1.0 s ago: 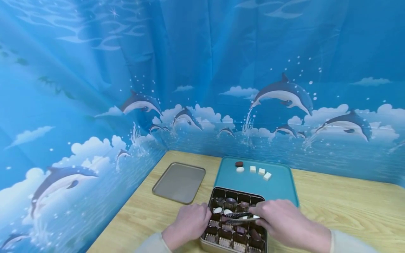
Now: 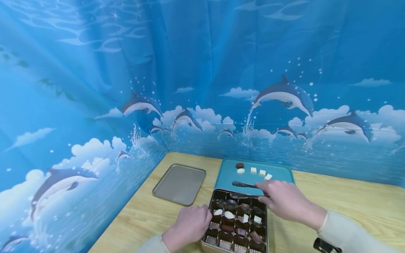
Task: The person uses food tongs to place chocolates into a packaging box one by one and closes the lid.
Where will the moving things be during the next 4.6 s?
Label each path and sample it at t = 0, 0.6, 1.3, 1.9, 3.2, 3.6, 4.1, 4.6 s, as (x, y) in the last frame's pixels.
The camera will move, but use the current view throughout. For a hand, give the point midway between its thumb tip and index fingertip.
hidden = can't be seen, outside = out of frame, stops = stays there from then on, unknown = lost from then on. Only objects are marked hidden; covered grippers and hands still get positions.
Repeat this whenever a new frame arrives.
metal food tongs: (253, 191) (254, 170) (251, 163) (251, 164) (251, 164) (253, 165) (250, 182) (241, 203)
brown oval chocolate: (240, 165) (240, 165) (240, 165) (240, 165) (241, 165) (241, 165) (234, 181) (221, 203)
right hand: (255, 193) (257, 171) (253, 165) (253, 167) (254, 167) (255, 168) (254, 183) (247, 205)

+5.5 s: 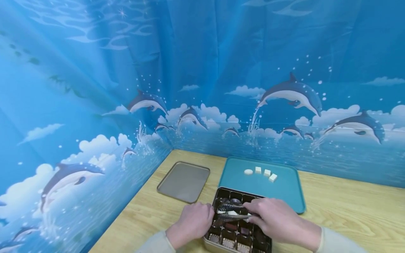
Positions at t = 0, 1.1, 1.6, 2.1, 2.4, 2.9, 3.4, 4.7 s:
metal food tongs: (240, 212) (286, 186) (291, 184) (289, 183) (290, 182) (289, 187) (290, 209) (288, 245)
white square chocolate: (273, 177) (273, 177) (273, 177) (273, 178) (274, 177) (271, 181) (265, 202) (260, 250)
right hand: (245, 214) (289, 190) (294, 187) (292, 186) (293, 186) (294, 192) (295, 213) (294, 247)

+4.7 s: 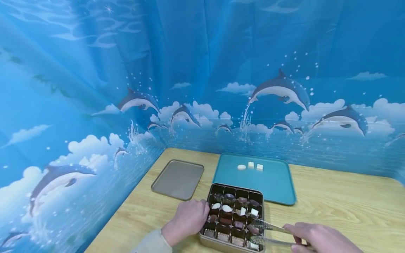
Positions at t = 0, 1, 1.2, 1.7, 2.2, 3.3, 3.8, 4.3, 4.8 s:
metal food tongs: (280, 235) (281, 183) (281, 179) (275, 172) (275, 171) (277, 176) (271, 197) (267, 224) (264, 234)
white square chocolate: (259, 167) (259, 167) (259, 167) (259, 167) (259, 168) (257, 172) (248, 194) (241, 222) (237, 235)
right hand: (286, 237) (284, 187) (283, 182) (279, 176) (277, 174) (281, 180) (276, 201) (272, 228) (269, 237)

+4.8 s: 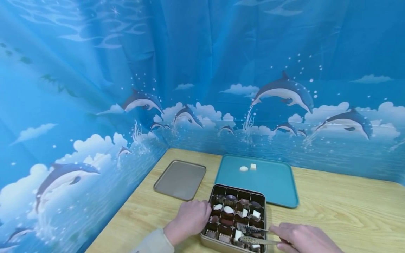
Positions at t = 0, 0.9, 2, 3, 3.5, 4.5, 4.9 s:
metal food tongs: (266, 236) (273, 192) (272, 169) (268, 169) (270, 169) (253, 215) (248, 226)
white square chocolate: (253, 167) (253, 167) (253, 167) (253, 168) (252, 167) (230, 216) (225, 228)
right hand: (271, 239) (276, 195) (275, 172) (270, 171) (273, 172) (259, 217) (252, 229)

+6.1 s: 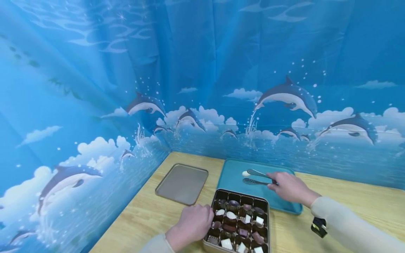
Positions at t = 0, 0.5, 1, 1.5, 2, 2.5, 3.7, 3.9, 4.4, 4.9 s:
metal food tongs: (264, 179) (262, 176) (261, 176) (262, 177) (264, 180) (261, 198) (245, 223) (256, 215) (290, 204) (294, 194)
white round chocolate: (246, 174) (246, 174) (244, 174) (245, 176) (243, 178) (236, 198) (212, 239) stops
right hand: (266, 181) (264, 178) (263, 179) (264, 179) (267, 182) (266, 199) (250, 226) (262, 219) (292, 208) (299, 198)

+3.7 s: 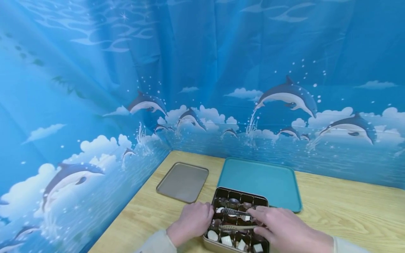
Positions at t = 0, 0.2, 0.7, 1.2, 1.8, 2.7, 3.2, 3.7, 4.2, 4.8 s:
metal food tongs: (246, 221) (256, 213) (290, 203) (295, 193) (292, 194) (296, 195) stops
gold tin lid: (183, 183) (183, 183) (183, 183) (183, 183) (183, 183) (183, 182) (182, 177) (190, 162) (205, 164) (241, 205)
left hand: (209, 212) (209, 213) (209, 213) (209, 213) (209, 213) (190, 201) (190, 188) (184, 167) (183, 155) (213, 171)
right hand: (250, 223) (262, 217) (291, 206) (299, 197) (295, 198) (296, 199) (291, 202) (284, 201) (265, 196) (267, 174)

